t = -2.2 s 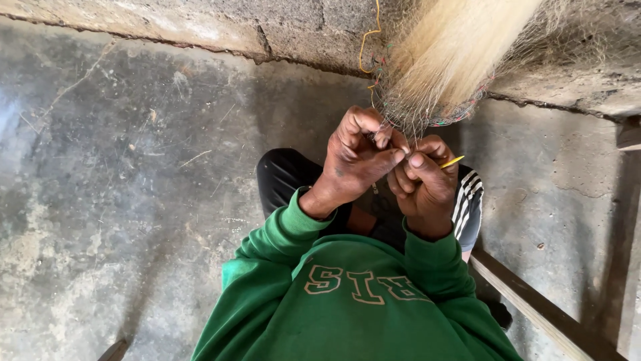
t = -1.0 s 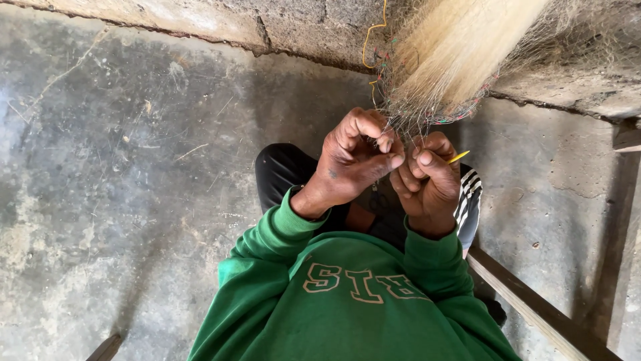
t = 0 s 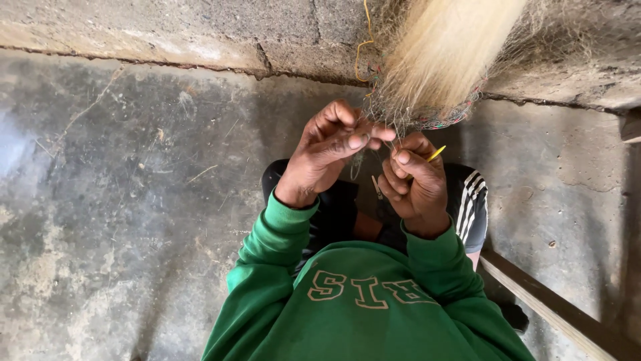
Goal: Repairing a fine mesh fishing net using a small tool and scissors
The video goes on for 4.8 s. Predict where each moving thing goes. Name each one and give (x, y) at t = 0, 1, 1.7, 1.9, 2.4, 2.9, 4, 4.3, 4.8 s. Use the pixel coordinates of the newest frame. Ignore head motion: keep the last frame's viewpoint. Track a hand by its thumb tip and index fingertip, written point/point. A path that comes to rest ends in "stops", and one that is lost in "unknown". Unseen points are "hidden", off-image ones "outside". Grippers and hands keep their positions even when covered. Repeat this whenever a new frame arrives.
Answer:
yellow netting needle: (433, 156) (414, 153) (423, 155) (426, 153) (419, 166) (395, 222) (368, 142) (402, 181) (402, 157)
pale fine mesh fishing net: (441, 62) (443, 60) (443, 60) (443, 58) (435, 56) (429, 50) (429, 49) (427, 51) (437, 48)
left hand: (363, 142)/(349, 131) (365, 151)/(345, 133) (367, 151)/(347, 135) (372, 148)/(349, 135) (359, 147)/(339, 134) (358, 154)/(336, 130) (375, 151)/(363, 138) (372, 143)/(355, 132) (357, 138)/(341, 126)
right hand: (400, 159)/(401, 156) (383, 159)/(388, 154) (391, 154)/(398, 152) (396, 154)/(400, 155) (427, 166)/(408, 166) (391, 227)/(375, 214) (372, 137)/(365, 133) (387, 192)/(382, 188) (399, 157)/(392, 147)

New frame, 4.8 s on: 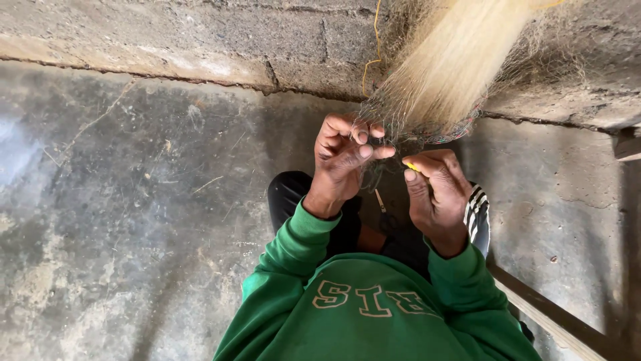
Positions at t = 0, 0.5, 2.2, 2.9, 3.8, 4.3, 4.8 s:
yellow netting needle: (414, 167) (430, 161) (440, 212) (403, 180) (441, 236) (424, 194) (441, 172)
left hand: (370, 149)/(354, 138) (375, 149)/(359, 136) (364, 140)/(363, 143) (388, 156)/(381, 164) (386, 153)/(372, 144) (381, 153)/(367, 143) (390, 158)/(379, 149)
right hand: (411, 167)/(403, 158) (423, 166)/(417, 153) (448, 216)/(428, 211) (396, 179)/(402, 171) (447, 256)/(450, 249) (406, 194)/(409, 178) (416, 163)/(412, 152)

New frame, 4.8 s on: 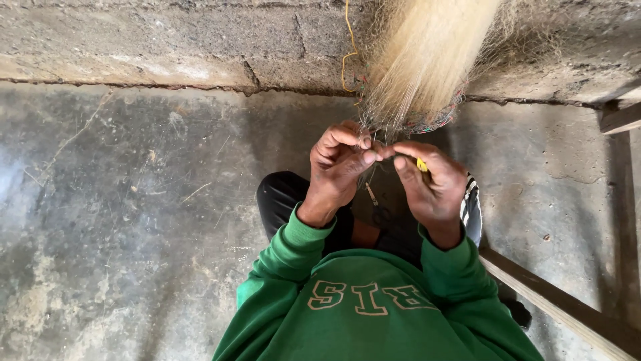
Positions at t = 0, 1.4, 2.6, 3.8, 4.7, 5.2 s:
yellow netting needle: (423, 166) (412, 190) hidden (385, 154) (381, 293) (387, 205)
left hand: (372, 155)/(359, 147) (350, 148)/(338, 131) (366, 149)/(362, 149) (368, 144)/(364, 145) (365, 148)/(359, 139) (345, 146)/(340, 138)
right hand: (397, 159)/(392, 147) (385, 178)/(377, 169) (399, 195)/(364, 174) (394, 148)/(391, 155) (387, 304)/(391, 300) (384, 218)/(384, 215)

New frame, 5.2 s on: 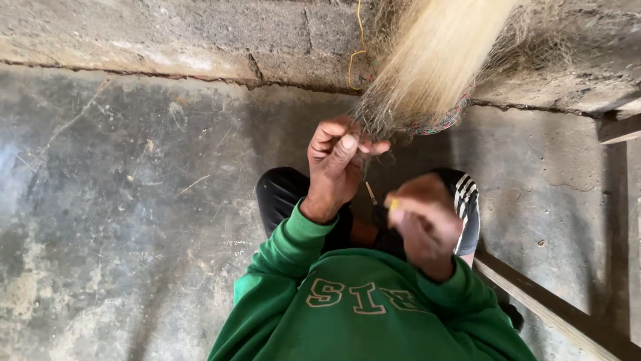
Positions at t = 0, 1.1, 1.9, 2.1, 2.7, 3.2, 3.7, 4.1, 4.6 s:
yellow netting needle: (395, 206) (389, 151) (604, 300) (594, 271) (573, 214) (518, 201) (415, 226) (394, 159) (394, 157)
left hand: (353, 144)/(348, 136) (375, 138)/(373, 144) (362, 134)/(354, 129) (358, 135)/(350, 132) (356, 139)/(354, 144) (348, 151)/(354, 137) (390, 163)/(378, 152) (374, 154)/(371, 151) (379, 154)/(379, 147)
right hand: (391, 218)/(390, 215) (377, 150)/(383, 142) (628, 315)/(599, 298) outside/(602, 278) outside (524, 201)/(511, 191) (401, 244)/(387, 217) (395, 162)/(391, 157) (391, 158)/(398, 158)

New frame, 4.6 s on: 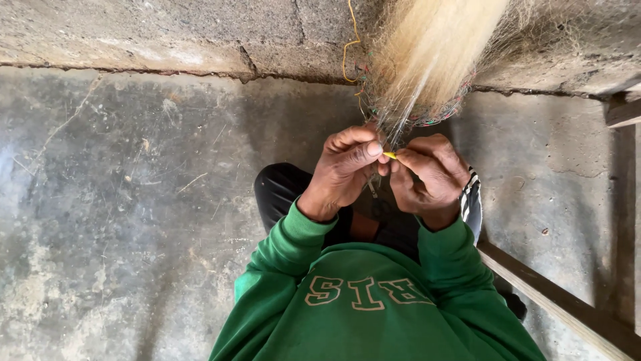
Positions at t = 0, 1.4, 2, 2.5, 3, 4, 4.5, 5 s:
yellow netting needle: (392, 155) (385, 158) (546, 305) (597, 231) (349, 185) (305, 169) (298, 166) (299, 172)
blue-handled scissors: (376, 198) (376, 198) (376, 198) (376, 198) hidden hidden (362, 189) (359, 189)
left hand: (377, 151)/(376, 144) (374, 144)/(382, 144) (351, 131)/(356, 135) (331, 140)/(346, 133) (297, 176)/(334, 142) (305, 141)/(322, 129) (294, 136)/(313, 124) (288, 147)/(308, 132)
right hand: (389, 157)/(396, 156) (377, 162)/(381, 145) (611, 356)/(569, 320) outside/(632, 235) (370, 198)/(375, 192) (365, 191)/(369, 181) (367, 198)/(372, 192) (363, 201)/(364, 190)

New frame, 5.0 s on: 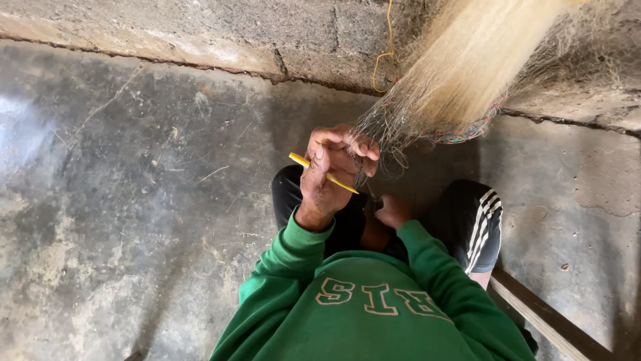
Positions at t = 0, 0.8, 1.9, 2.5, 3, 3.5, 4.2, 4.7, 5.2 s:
yellow netting needle: (324, 173) (321, 172) (318, 177) (316, 169) (315, 171) (316, 177) (321, 170) (344, 178) (327, 165)
blue-handled scissors: (375, 200) (412, 211) (405, 198) (424, 212) (436, 214) (442, 214) (419, 251) (330, 275) (400, 225)
pale fine mesh fishing net: (463, 68) (463, 75) (454, 76) (450, 78) (455, 76) (459, 76) (458, 80) (466, 81) (451, 78)
left hand: (317, 148)/(337, 136) (315, 150)/(332, 135) (316, 162)/(334, 146) (311, 142)/(332, 134) (314, 140)/(333, 140) (319, 150)/(339, 153) (353, 169)/(357, 164) (379, 183)/(378, 184) (335, 152)/(347, 156)
right hand: (378, 212)/(380, 201) (427, 252)/(398, 219) (417, 225)/(401, 200) (432, 249)/(407, 216) (410, 241)/(420, 198) (457, 267)/(410, 214) (419, 299)/(393, 238) (326, 299)/(323, 253) (413, 262)/(391, 228)

